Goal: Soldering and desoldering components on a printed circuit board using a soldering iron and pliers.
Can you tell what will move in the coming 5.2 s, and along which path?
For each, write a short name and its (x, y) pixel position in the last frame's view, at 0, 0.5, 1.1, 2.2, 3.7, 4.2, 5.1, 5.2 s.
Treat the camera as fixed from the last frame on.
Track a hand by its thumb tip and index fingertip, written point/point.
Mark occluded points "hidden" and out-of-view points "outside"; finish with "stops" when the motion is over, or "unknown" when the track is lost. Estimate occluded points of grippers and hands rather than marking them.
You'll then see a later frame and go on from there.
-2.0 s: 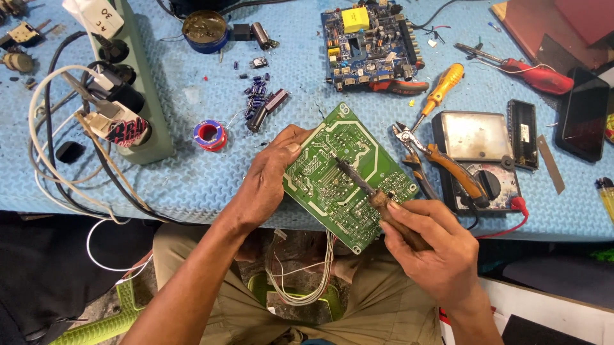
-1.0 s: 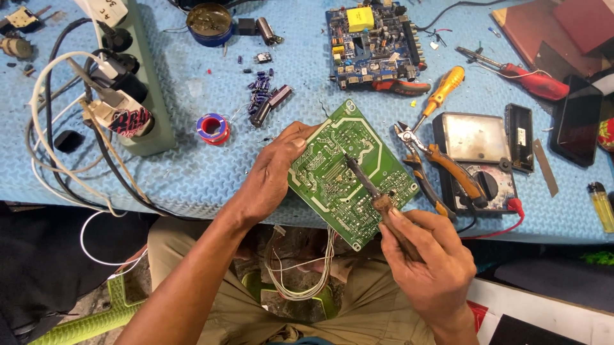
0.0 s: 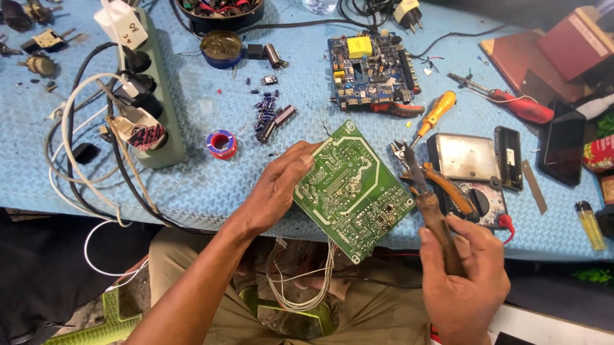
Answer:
wooden-handled soldering iron: (429, 206) (433, 215) (428, 263) (373, 231) (354, 225) (355, 226) (359, 228) (365, 228)
left hand: (308, 158)/(333, 144) (308, 158)/(324, 147) (317, 158)/(334, 153) (316, 159)/(330, 157) (318, 159)/(335, 155) (318, 159)/(335, 154) stops
right hand: (425, 236)/(454, 223) (416, 239)/(445, 216) (357, 293)/(361, 282) (365, 252)/(383, 234) (346, 245)/(362, 227) (348, 247)/(363, 229) (352, 250)/(368, 231) (358, 248)/(373, 233)

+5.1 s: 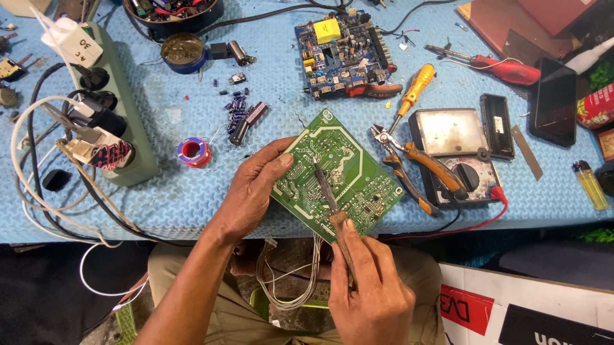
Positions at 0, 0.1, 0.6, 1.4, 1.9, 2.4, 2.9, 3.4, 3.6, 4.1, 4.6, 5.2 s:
wooden-handled soldering iron: (340, 221) (345, 221) (370, 201) (384, 162) (383, 156) (374, 207) (348, 218) (343, 219) (338, 221) (340, 218) (347, 218) (350, 216)
right hand: (336, 245)/(347, 225) (341, 242)/(353, 226) (377, 231)/(383, 205) (402, 173)/(390, 161) (409, 157)/(390, 155) (376, 225)/(387, 210) (350, 239)/(356, 223) (343, 239)/(346, 225) (337, 240)/(341, 226) (335, 241)/(345, 226) (344, 242)/(360, 224) (349, 236)/(365, 222)

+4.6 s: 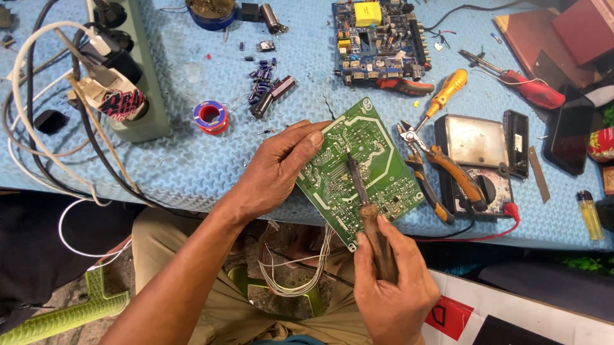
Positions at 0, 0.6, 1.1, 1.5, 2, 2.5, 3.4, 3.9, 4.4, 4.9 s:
right hand: (361, 237)/(383, 222) (368, 232)/(388, 220) (367, 233)/(386, 219) (364, 232)/(381, 220) (368, 241)/(386, 221) (367, 236)/(388, 223) (352, 238)/(373, 222) (363, 237)/(385, 220) (374, 232)/(393, 218) (370, 233)/(391, 221)

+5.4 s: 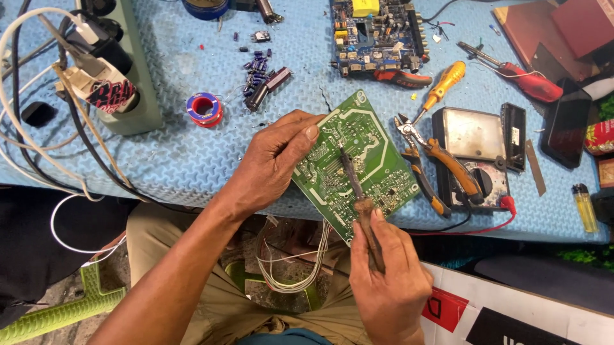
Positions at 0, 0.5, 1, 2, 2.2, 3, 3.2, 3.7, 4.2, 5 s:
wooden-handled soldering iron: (365, 208) (361, 210) (373, 206) (387, 193) (388, 191) (378, 206) (373, 206) (364, 210) stops
left hand: (314, 132)/(335, 118) (315, 132)/(335, 118) (316, 133)/(334, 118) (315, 133)/(335, 126) (314, 131)/(334, 131) (317, 133)/(339, 124) (317, 134)/(339, 120) (316, 134)/(337, 121) (317, 135)/(336, 119) (320, 135)/(341, 119)
right hand: (354, 225)/(375, 218) (355, 235)/(375, 218) (365, 228)/(386, 215) (385, 215)/(402, 196) (389, 213)/(407, 196) (372, 221)/(390, 212) (364, 219)/(384, 212) (354, 228)/(376, 219) (355, 233)/(379, 222) (356, 235)/(380, 222)

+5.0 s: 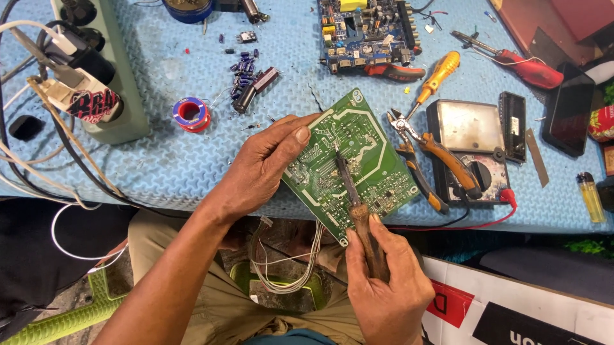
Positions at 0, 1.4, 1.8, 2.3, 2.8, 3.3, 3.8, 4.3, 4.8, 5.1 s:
wooden-handled soldering iron: (360, 214) (360, 213) (363, 210) (378, 204) (393, 190) stops
right hand: (350, 236)/(373, 221) (350, 232)/(372, 221) (352, 231)/(376, 219) (371, 227)/(390, 212) (396, 208)/(405, 196) stops

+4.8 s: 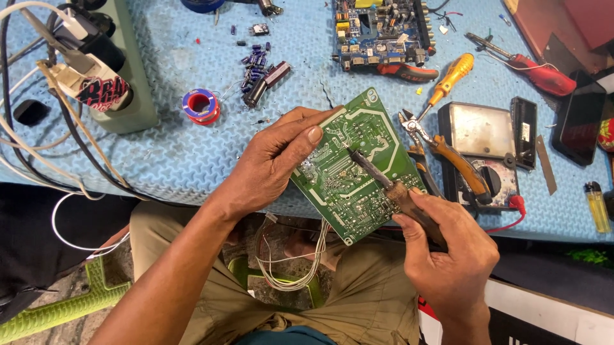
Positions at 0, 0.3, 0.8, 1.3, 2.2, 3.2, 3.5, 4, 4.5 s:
green printed circuit board: (360, 166) (359, 166) (359, 166) (359, 165) (359, 166) (361, 166) (361, 168) (357, 164) (348, 183)
wooden-handled soldering iron: (398, 194) (399, 193) (397, 191) (402, 194) (404, 197) (400, 193) (409, 197) (339, 218) hidden
right hand: (401, 212)/(415, 198) (402, 211)/(416, 197) (400, 209)/(412, 198) (403, 213)/(421, 198) (404, 217)/(423, 202) (404, 214)/(417, 201) (410, 217)/(429, 202) (353, 282)/(367, 221) outside

